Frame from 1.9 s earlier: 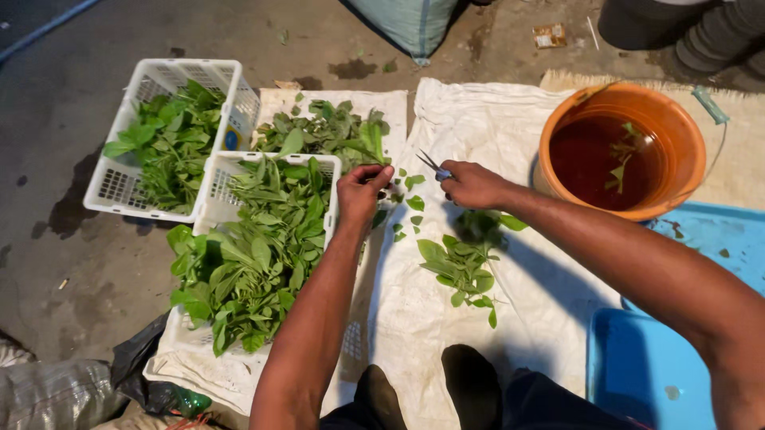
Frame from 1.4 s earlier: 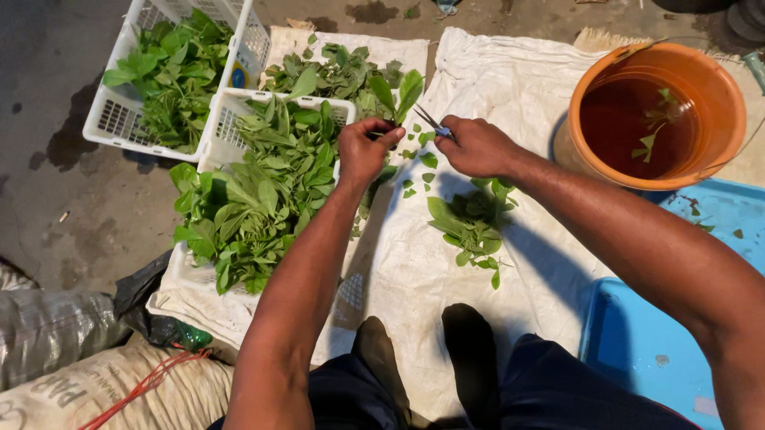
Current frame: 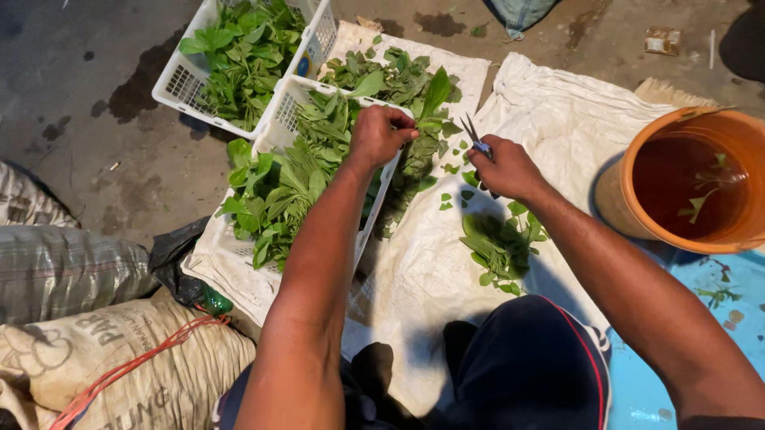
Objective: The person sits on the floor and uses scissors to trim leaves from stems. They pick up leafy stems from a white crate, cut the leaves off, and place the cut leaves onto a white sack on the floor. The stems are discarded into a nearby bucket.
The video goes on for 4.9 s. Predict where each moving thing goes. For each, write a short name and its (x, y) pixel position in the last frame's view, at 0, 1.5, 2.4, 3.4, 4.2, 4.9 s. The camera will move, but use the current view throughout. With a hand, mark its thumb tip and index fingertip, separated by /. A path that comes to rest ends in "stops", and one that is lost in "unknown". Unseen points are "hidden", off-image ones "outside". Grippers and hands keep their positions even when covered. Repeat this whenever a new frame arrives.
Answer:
blue-handled scissors: (478, 143) (469, 151) (455, 168) (482, 167) (483, 173) (508, 168)
large-leaved green sprig: (432, 103) (460, 113) (446, 127) (470, 144) (456, 145) (474, 183)
left hand: (416, 137)/(410, 126) (444, 141)/(442, 137) (427, 157)/(427, 151) (447, 162)/(448, 153) (433, 160)/(431, 152) (459, 191)/(461, 182)
right hand: (470, 154)/(478, 157) (466, 164)/(471, 167) (455, 183)/(459, 178) (474, 178)/(484, 177) (476, 182)/(488, 186) (484, 182)/(488, 187)

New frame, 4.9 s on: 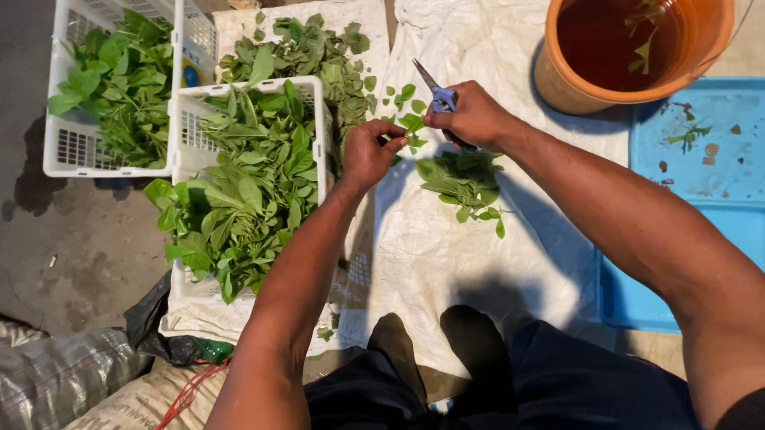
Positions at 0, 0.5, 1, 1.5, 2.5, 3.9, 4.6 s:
blue-handled scissors: (440, 96) (603, 90) (483, 149) (487, 152) (441, 128) (438, 134) (442, 124)
large-leaved green sprig: (414, 125) (510, 71) (629, 4) stops
small green sprig: hidden hidden (444, 188) (428, 164) (397, 128) (409, 119) (408, 117)
left hand: (405, 140)/(403, 130) (458, 207)/(443, 210) (460, 203)/(450, 203) (420, 182)/(420, 179) (385, 148)/(385, 143) (401, 138)/(410, 143) (401, 136)/(409, 141)
right hand: (423, 120)/(430, 124) (575, 83)/(570, 86) (462, 157)/(465, 158) (469, 156)/(473, 164) (432, 137)/(443, 138) (435, 144)/(444, 131) (430, 126)/(446, 124)

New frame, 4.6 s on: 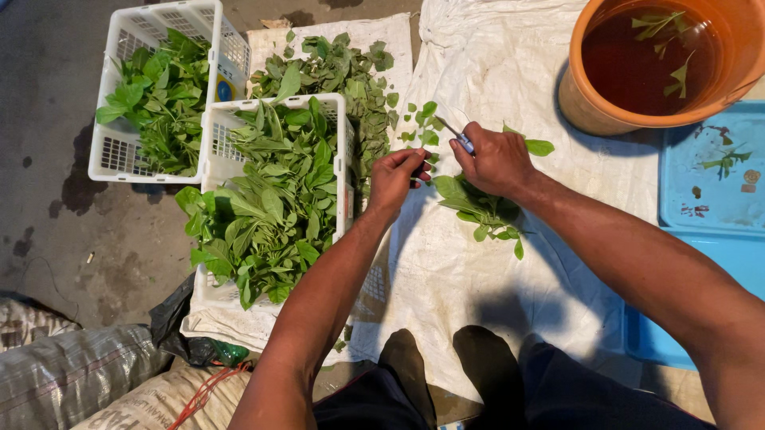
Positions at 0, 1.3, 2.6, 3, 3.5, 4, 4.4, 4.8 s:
blue-handled scissors: (463, 141) (562, 201) (495, 154) (485, 141) (472, 142) (467, 154) (436, 157) (444, 154)
small green sprig: (428, 135) (727, 162) stops
small green sprig: hidden (475, 184) (464, 148) (449, 146) (441, 151) (413, 150) (411, 152) (408, 156)
left hand: (421, 152)/(429, 156) (469, 179)/(463, 178) (466, 169)/(465, 160) (453, 169)/(450, 157) (447, 178)/(446, 170) (410, 165)/(405, 158) (401, 159)/(397, 151) (394, 160)/(393, 150)
right hand: (450, 143)/(466, 141) (539, 205)/(548, 210) (464, 166)/(464, 164) (456, 156)/(460, 152) (446, 159)/(450, 160) (452, 160)/(453, 167) (431, 167)/(443, 170) (437, 162)/(451, 164)

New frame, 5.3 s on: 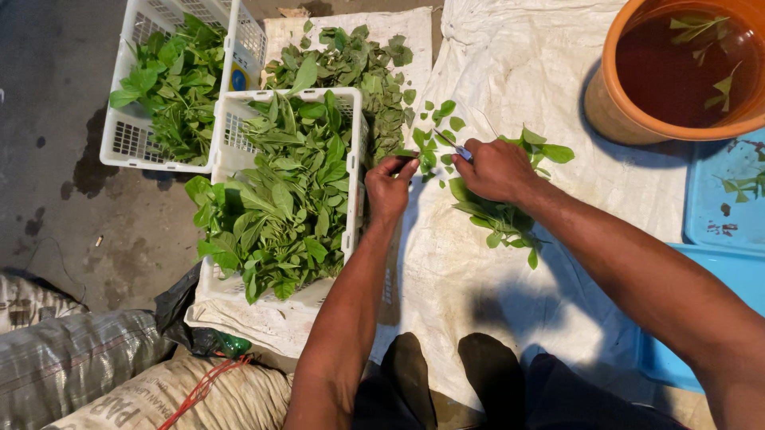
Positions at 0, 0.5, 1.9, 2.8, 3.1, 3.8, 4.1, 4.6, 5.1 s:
blue-handled scissors: (460, 150) (463, 152) outside (459, 156) (463, 150) (459, 149) (454, 153) (466, 160) (465, 162)
small green sprig: (427, 149) (428, 153) (752, 169) stops
small green sprig: hidden hidden (520, 190) (438, 137) (432, 141) (420, 150) (429, 150) (430, 154) (435, 157)
left hand: (417, 161)/(415, 153) (422, 162)/(421, 152) (523, 202)/(502, 203) (435, 151)/(432, 145) (426, 153)/(422, 144) (411, 153)/(409, 144) (421, 163)/(419, 156) (424, 172)/(430, 165) (425, 176)/(430, 166)
right hand: (453, 160)/(467, 162) (457, 162)/(472, 160) (751, 176)/(741, 186) (450, 164)/(463, 171) (455, 157)/(468, 165) (455, 160)/(469, 162) (452, 164)/(467, 158) (464, 172)/(476, 165) (462, 173)/(475, 166)

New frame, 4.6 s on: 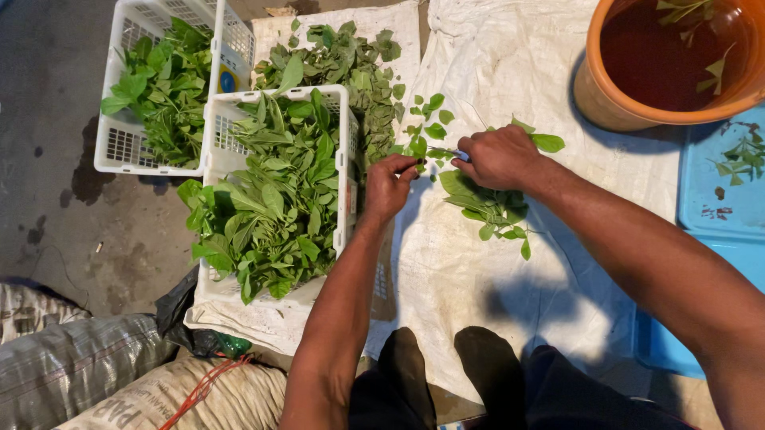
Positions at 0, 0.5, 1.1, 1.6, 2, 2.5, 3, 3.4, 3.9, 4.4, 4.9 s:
blue-handled scissors: (458, 153) (457, 155) (528, 147) (730, 206) (576, 186) (493, 180) (492, 150) (490, 145) (475, 151) (452, 158) (454, 154)
small green sprig: (420, 148) (424, 151) (500, 169) (704, 173) stops
small green sprig: hidden hidden hidden (483, 186) (469, 190) (455, 183) (464, 177) (462, 173) (429, 153) stops
left hand: (416, 167)/(422, 160) (418, 171)/(423, 160) (483, 182)/(486, 172) (484, 203)/(469, 198) (463, 203)/(463, 201) (437, 195)/(431, 177) (451, 193)/(445, 173) (452, 188)/(450, 174) (421, 165)/(420, 159) (414, 163)/(412, 156) (409, 165)/(415, 155)
right hand: (456, 165)/(469, 158) (454, 167)/(468, 158) (506, 163)/(511, 168) (702, 190)/(695, 193) (550, 187)/(552, 195) (470, 188)/(476, 199) (468, 154)/(469, 168) (464, 155)/(466, 160) (466, 165)/(473, 162) (450, 169)/(465, 168) (450, 166)/(465, 160)

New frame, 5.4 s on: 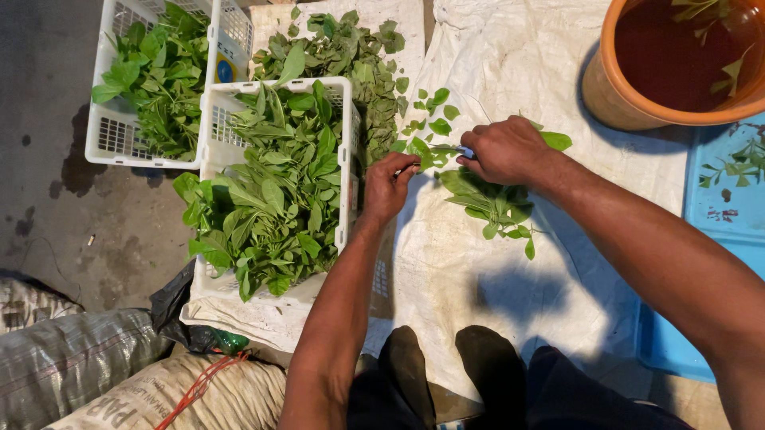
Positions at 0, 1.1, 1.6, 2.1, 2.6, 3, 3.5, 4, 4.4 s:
blue-handled scissors: (463, 150) (478, 139) (608, 160) outside (494, 179) (460, 147) (462, 149) (456, 141) (518, 140)
small green sprig: (426, 153) (440, 160) (577, 182) (679, 184) outside stops
thin green sprig: hidden hidden hidden (465, 168) (443, 139) (430, 132) (431, 132) (431, 129) (479, 161)
left hand: (419, 164)/(423, 157) (433, 170)/(435, 160) (478, 169)/(484, 165) (468, 171)/(462, 171) (443, 145)/(440, 135) (426, 148)/(424, 140) (423, 147)/(422, 138) (422, 149)/(425, 141) (466, 170)/(470, 165)
right hand: (462, 165)/(474, 153) (469, 156)/(474, 147) (575, 167)/(576, 171) (743, 179)/(738, 185) (481, 180)/(481, 195) (450, 151)/(458, 168) (451, 153)/(463, 168) (448, 151)/(463, 152) (497, 154)/(494, 157)

